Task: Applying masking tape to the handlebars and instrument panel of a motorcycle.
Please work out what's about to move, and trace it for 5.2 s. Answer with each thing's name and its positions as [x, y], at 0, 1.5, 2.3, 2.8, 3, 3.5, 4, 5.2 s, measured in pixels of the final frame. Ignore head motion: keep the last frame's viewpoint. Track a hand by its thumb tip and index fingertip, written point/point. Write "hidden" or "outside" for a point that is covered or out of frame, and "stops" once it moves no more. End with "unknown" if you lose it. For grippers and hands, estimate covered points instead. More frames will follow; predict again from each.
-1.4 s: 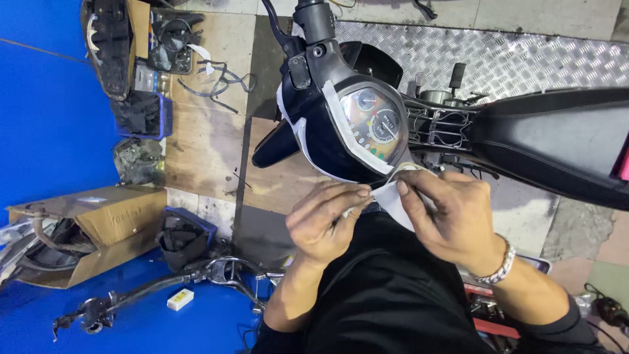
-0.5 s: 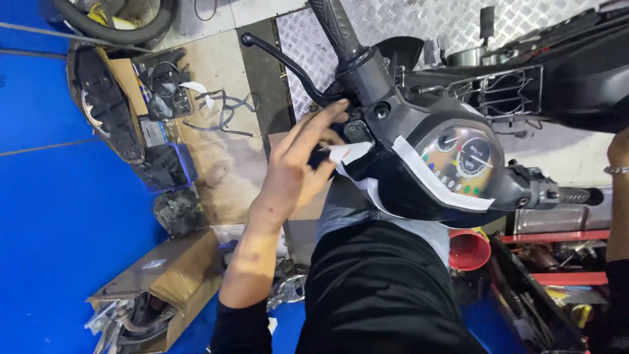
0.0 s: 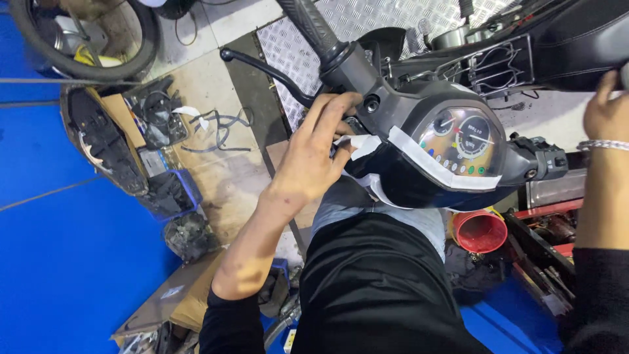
torn piece of white masking tape: [362, 146] [356, 136] [360, 124] [351, 131] [349, 129] [347, 133] [341, 134] [351, 126]
left hand: [346, 150]/[359, 99] [366, 131]/[346, 115] [360, 143]/[345, 101] [331, 156]/[320, 128] [328, 158]/[322, 131] [330, 156]/[321, 130] [329, 148]/[319, 130] [358, 147]/[326, 116]
right hand: [613, 69]/[617, 77] [379, 154]/[377, 133] [371, 153]/[372, 128] [370, 147]/[329, 53] [364, 150]/[326, 56] [338, 134]/[321, 60] [337, 126]/[317, 58] [372, 142]/[370, 114]

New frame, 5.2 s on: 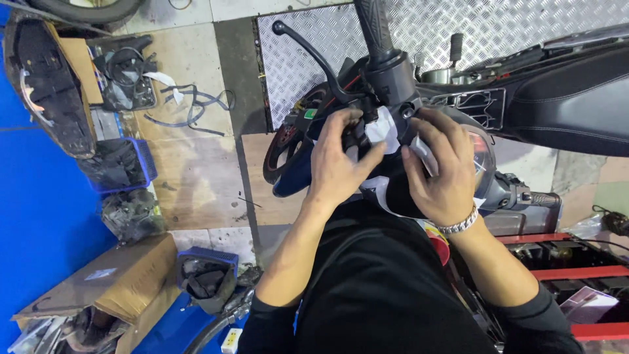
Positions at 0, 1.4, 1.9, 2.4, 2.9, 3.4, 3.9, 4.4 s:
left hand: [384, 148]/[360, 113] [378, 166]/[381, 144] [378, 158]/[378, 152] [397, 160]/[393, 150] [393, 153]/[375, 139] [395, 141]/[382, 128] [393, 144]/[381, 124] [383, 149]/[385, 121]
right hand: [403, 146]/[410, 120] [393, 157]/[396, 139] [389, 148]/[402, 143] [425, 135]/[427, 125] [435, 133]/[437, 130] [402, 155]/[406, 149] [401, 164]/[403, 145] [398, 164]/[400, 140]

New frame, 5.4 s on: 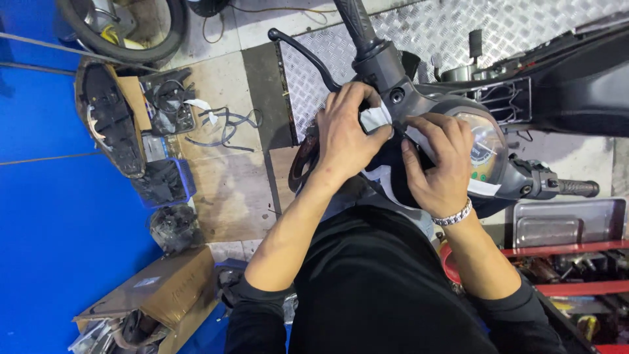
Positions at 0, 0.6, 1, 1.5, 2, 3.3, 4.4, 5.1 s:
left hand: [387, 131]/[376, 108] [505, 160]/[493, 153] outside outside outside outside outside outside
right hand: [402, 140]/[405, 118] [484, 164]/[491, 140] outside outside outside outside outside outside

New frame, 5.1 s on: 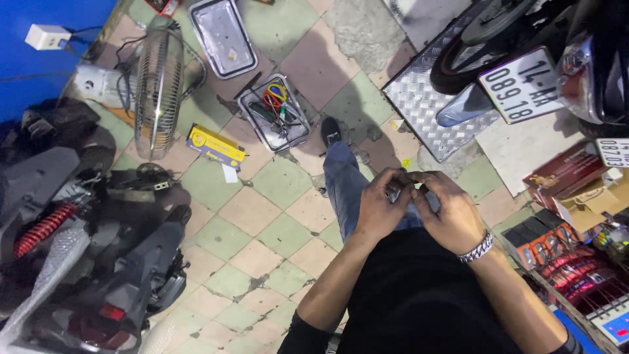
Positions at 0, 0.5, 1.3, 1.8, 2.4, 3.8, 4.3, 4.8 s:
wide white masking tape roll: hidden hidden [181, 270] [181, 270] [181, 270] [170, 263] [221, 288] outside
left hand: [412, 189]/[408, 184] [421, 203]/[416, 193] [477, 330]/[478, 327] [407, 320]/[411, 313] [329, 339]/[327, 331] [186, 259]/[181, 255] [224, 281]/[216, 276] outside
right hand: [415, 194]/[413, 182] [427, 210]/[425, 197] [481, 327]/[480, 318] [404, 311]/[405, 303] [330, 330]/[329, 322] [215, 310]/[216, 306] [239, 321]/[243, 314] outside

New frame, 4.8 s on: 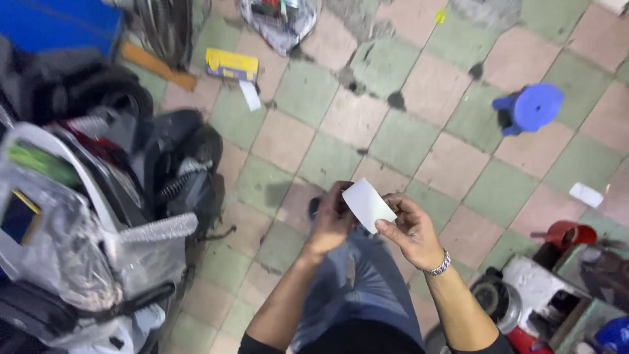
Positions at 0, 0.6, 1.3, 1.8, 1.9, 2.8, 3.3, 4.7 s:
wide white masking tape roll: [369, 205] outside outside hidden hidden hidden hidden hidden
left hand: [355, 207]/[356, 190] outside outside outside outside unknown
right hand: [375, 226]/[377, 206] outside outside outside outside unknown

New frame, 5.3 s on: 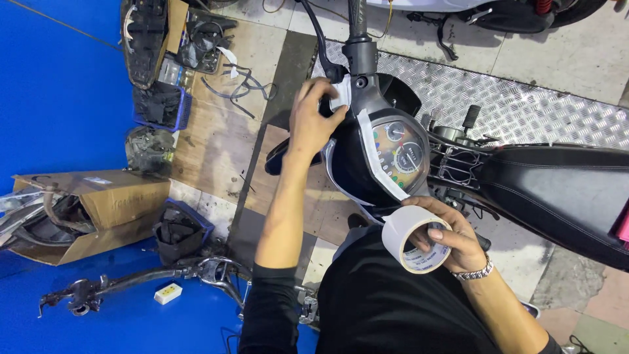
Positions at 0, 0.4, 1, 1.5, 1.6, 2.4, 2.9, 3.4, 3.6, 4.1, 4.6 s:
wide white masking tape roll: [417, 239] [422, 235] [368, 198] [341, 201] [338, 200] [337, 193] [340, 196] [335, 188] [318, 191] [292, 193] [291, 203]
left hand: [347, 111]/[335, 97] [341, 120]/[343, 108] [342, 111]/[336, 91] [337, 111]/[336, 92] [337, 112]/[338, 94] [334, 108]/[330, 99] [345, 103]/[340, 99] [318, 114]/[321, 111] [302, 172]/[308, 159] [282, 168]/[280, 161] [271, 160]/[269, 155]
right hand: [434, 237]/[405, 203] [438, 233]/[411, 201] [381, 201]/[376, 168] [350, 207]/[356, 174] [348, 205]/[353, 174] [346, 198]/[353, 168] [348, 201]/[357, 170] [326, 198]/[357, 169] [307, 213]/[328, 189] [281, 219]/[296, 211] [289, 217]/[295, 211]

